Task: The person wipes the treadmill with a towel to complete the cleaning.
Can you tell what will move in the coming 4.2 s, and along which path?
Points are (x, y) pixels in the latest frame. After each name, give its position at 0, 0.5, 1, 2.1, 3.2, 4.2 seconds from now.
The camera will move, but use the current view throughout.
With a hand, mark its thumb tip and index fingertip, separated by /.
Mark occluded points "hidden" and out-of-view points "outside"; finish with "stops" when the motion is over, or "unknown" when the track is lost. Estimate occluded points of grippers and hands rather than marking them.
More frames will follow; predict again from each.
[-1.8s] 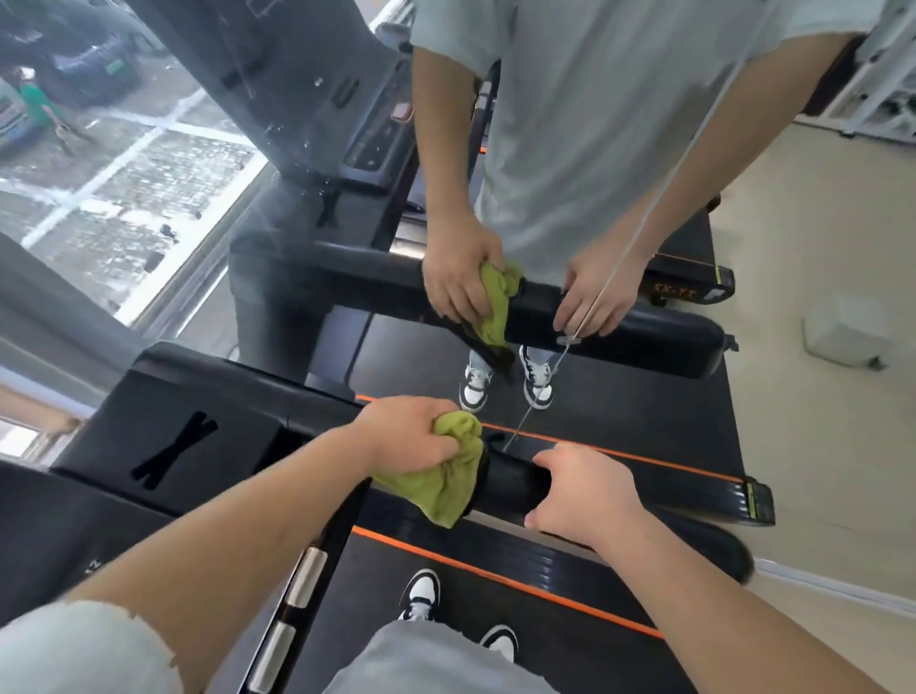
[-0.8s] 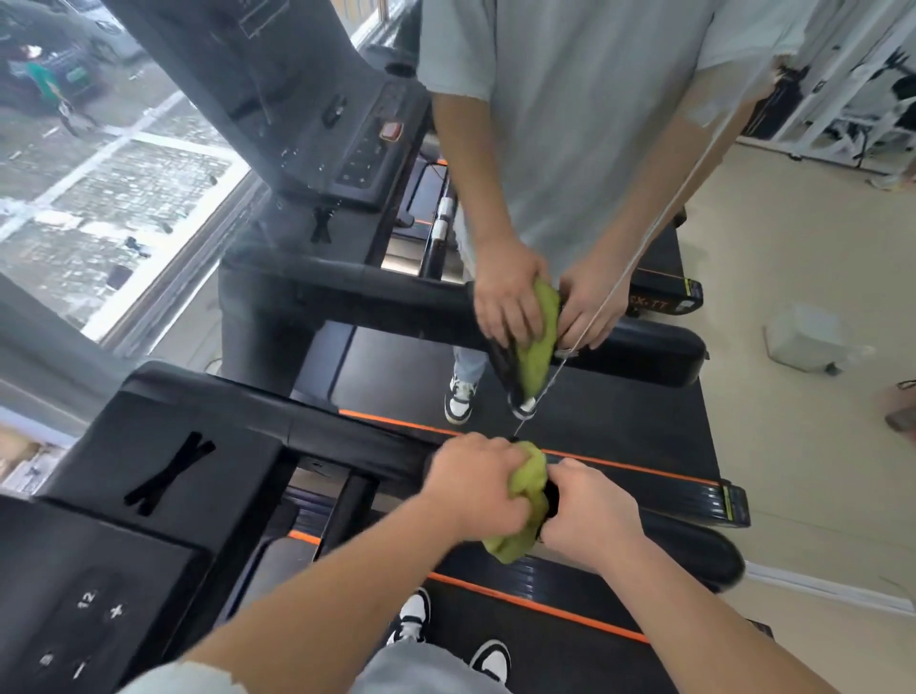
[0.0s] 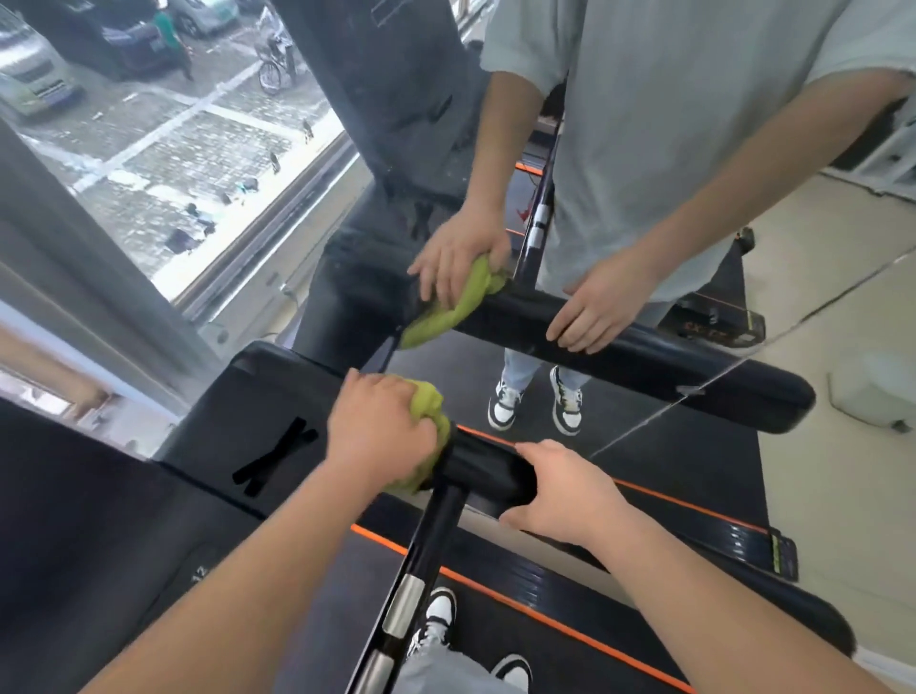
green and gray towel: (426, 426) (406, 403) (555, 486) (734, 563) (853, 613) outside
left hand: (419, 422)/(410, 425) (406, 415)/(393, 413) (550, 502)/(540, 480) (750, 614)/(714, 562) (870, 665)/(826, 614) outside/(855, 651)
right hand: (499, 514)/(511, 457) (506, 510)/(516, 444) (671, 587)/(664, 500) (823, 677)/(804, 594) (848, 676)/(819, 613) (880, 599)/(862, 606)

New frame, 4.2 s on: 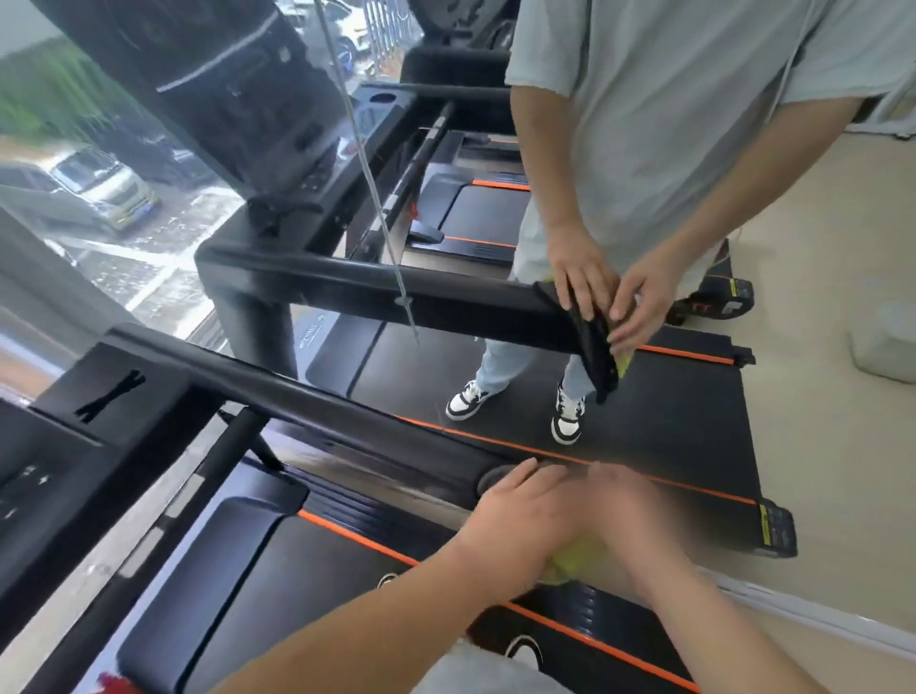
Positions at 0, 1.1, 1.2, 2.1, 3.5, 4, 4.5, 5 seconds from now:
green and gray towel: (570, 555) (327, 402) (317, 405) (342, 442) (539, 517) (635, 594) (639, 444) (515, 453)
left hand: (552, 553)/(580, 516) (259, 388)/(278, 417) (270, 389)/(296, 411) (320, 411)/(342, 432) (530, 492)/(510, 516) (636, 551)/(637, 531) (523, 514)/(517, 462) (439, 491)/(464, 468)
right hand: (596, 463)/(582, 473) (351, 389)/(349, 387) (334, 384)/(335, 387) (346, 380)/(354, 412) (582, 474)/(572, 477) (640, 472)/(626, 526) (624, 435)/(618, 425) (500, 456)/(527, 461)

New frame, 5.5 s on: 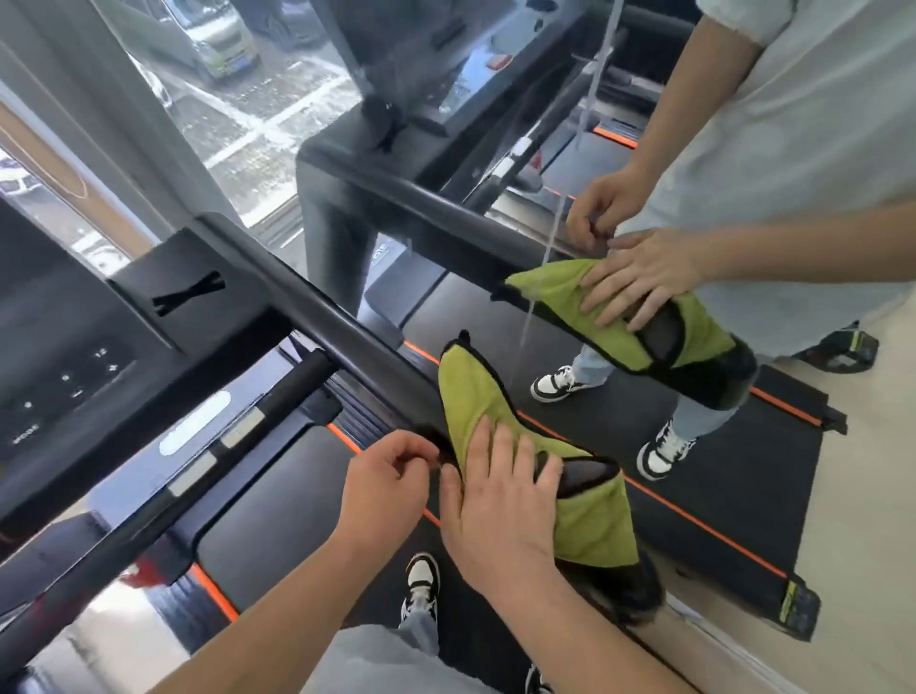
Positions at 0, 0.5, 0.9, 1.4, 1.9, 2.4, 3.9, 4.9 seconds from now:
green and gray towel: (541, 469) (496, 424) (368, 329) (390, 360) (258, 259) (379, 325) outside (357, 369)
left hand: (412, 471)/(440, 460) (344, 426)/(366, 409) (299, 382)/(319, 368) (258, 388)/(278, 375) (241, 397)/(265, 383) (330, 410)/(354, 401) (601, 648)/(608, 642) (393, 369)/(355, 338)
right hand: (455, 476)/(490, 446) (433, 470)/(451, 421) (354, 372)/(354, 322) (372, 420)/(349, 379) (255, 278)/(260, 237) (388, 322)/(403, 336) (601, 624)/(620, 635) (528, 422)/(520, 426)

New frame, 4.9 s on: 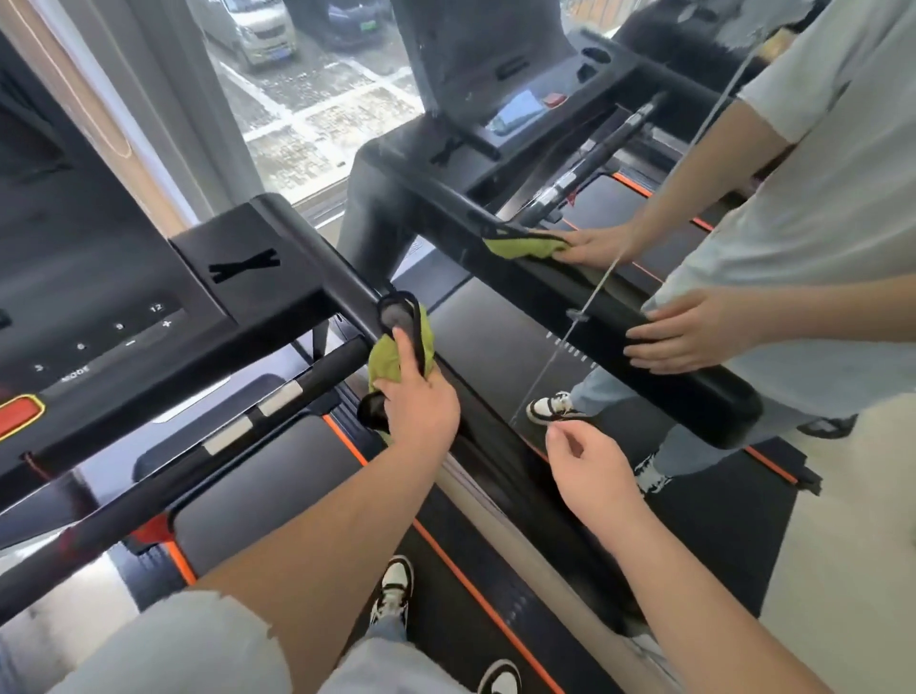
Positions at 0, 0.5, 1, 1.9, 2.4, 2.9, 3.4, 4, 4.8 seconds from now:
green and gray towel: (396, 358) (436, 405) (616, 554) (579, 585) (397, 373) (393, 231) (480, 386) (701, 627) (375, 381)
left hand: (431, 363)/(398, 329) (497, 428)/(497, 391) (651, 689)/(658, 643) (532, 531)/(513, 494) (408, 387)/(373, 371) (410, 274)/(400, 285) (541, 439)/(530, 434) (743, 661)/(704, 675) (396, 360)/(368, 354)
right hand: (555, 428)/(545, 432) (686, 508)/(664, 529) (746, 583)/(704, 587) (585, 453)/(574, 473) (525, 394)/(520, 397) (527, 370)/(515, 392) (635, 439)/(607, 452) (751, 560)/(710, 575) (534, 446)/(534, 430)

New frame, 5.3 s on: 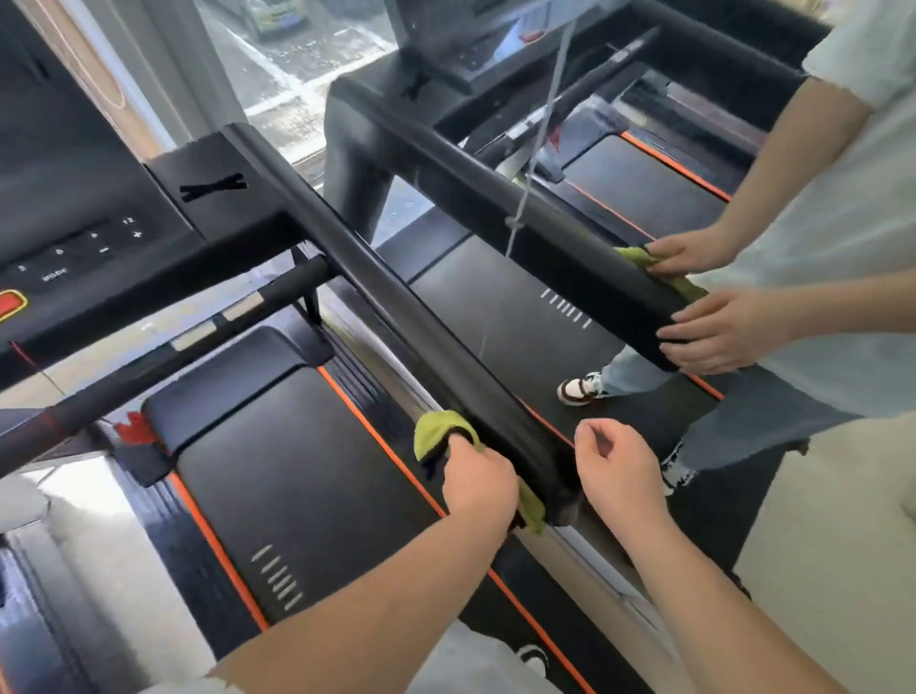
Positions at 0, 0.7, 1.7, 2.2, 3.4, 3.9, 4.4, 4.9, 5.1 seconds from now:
green and gray towel: (455, 446) (662, 540) (538, 407) (562, 434) (330, 410) (474, 496) outside outside outside
left hand: (477, 451)/(468, 441) (658, 546)/(675, 545) (462, 454)/(490, 448) (461, 457)/(485, 454) (295, 372)/(290, 400) (447, 464)/(448, 435) outside outside outside
right hand: (584, 426)/(575, 432) (677, 509)/(646, 488) (551, 414)/(553, 429) (576, 434)/(567, 468) (348, 327)/(332, 343) (506, 415)/(471, 409) outside unknown

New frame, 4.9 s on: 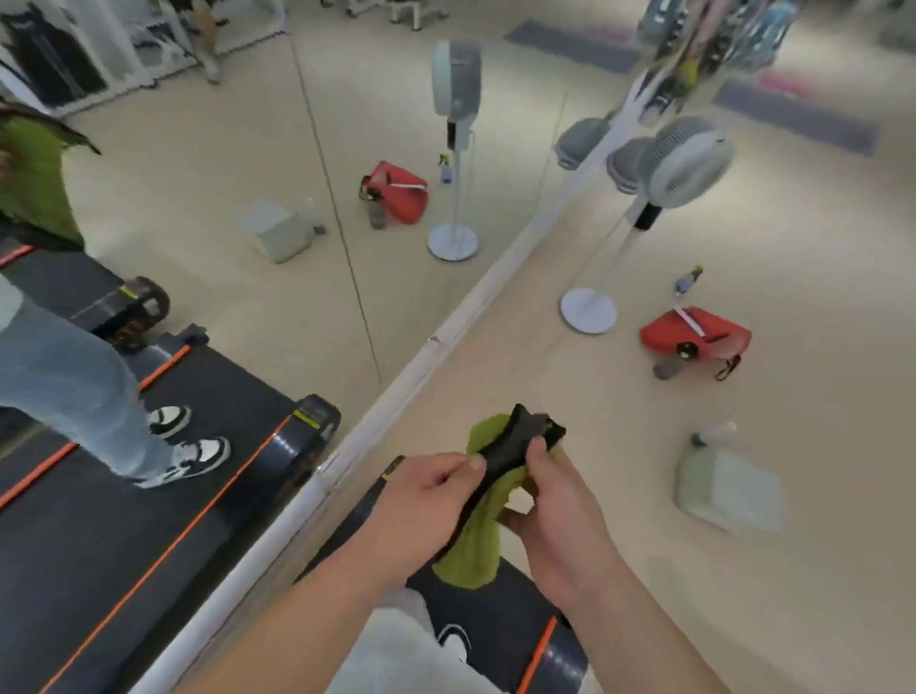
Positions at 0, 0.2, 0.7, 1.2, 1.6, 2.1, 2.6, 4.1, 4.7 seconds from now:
green and gray towel: (490, 489) (541, 468) (667, 410) (761, 391) (757, 369) (786, 396) (901, 406) (819, 473) (828, 467)
left hand: (477, 456)/(468, 503) (494, 395)/(496, 440) (587, 361)/(571, 344) (704, 339)/(696, 334) (753, 347)/(707, 380) (758, 428)/(734, 427) (891, 409)/(867, 418) (831, 435)/(831, 439) (809, 435)/(810, 434)
right hand: (530, 442)/(500, 432) (597, 453)/(567, 442) (742, 366)/(703, 362) (858, 377)/(801, 384) (848, 319)/(812, 328) (893, 387)/(838, 369) outside (848, 494)/(887, 513) (836, 501)/(842, 503)

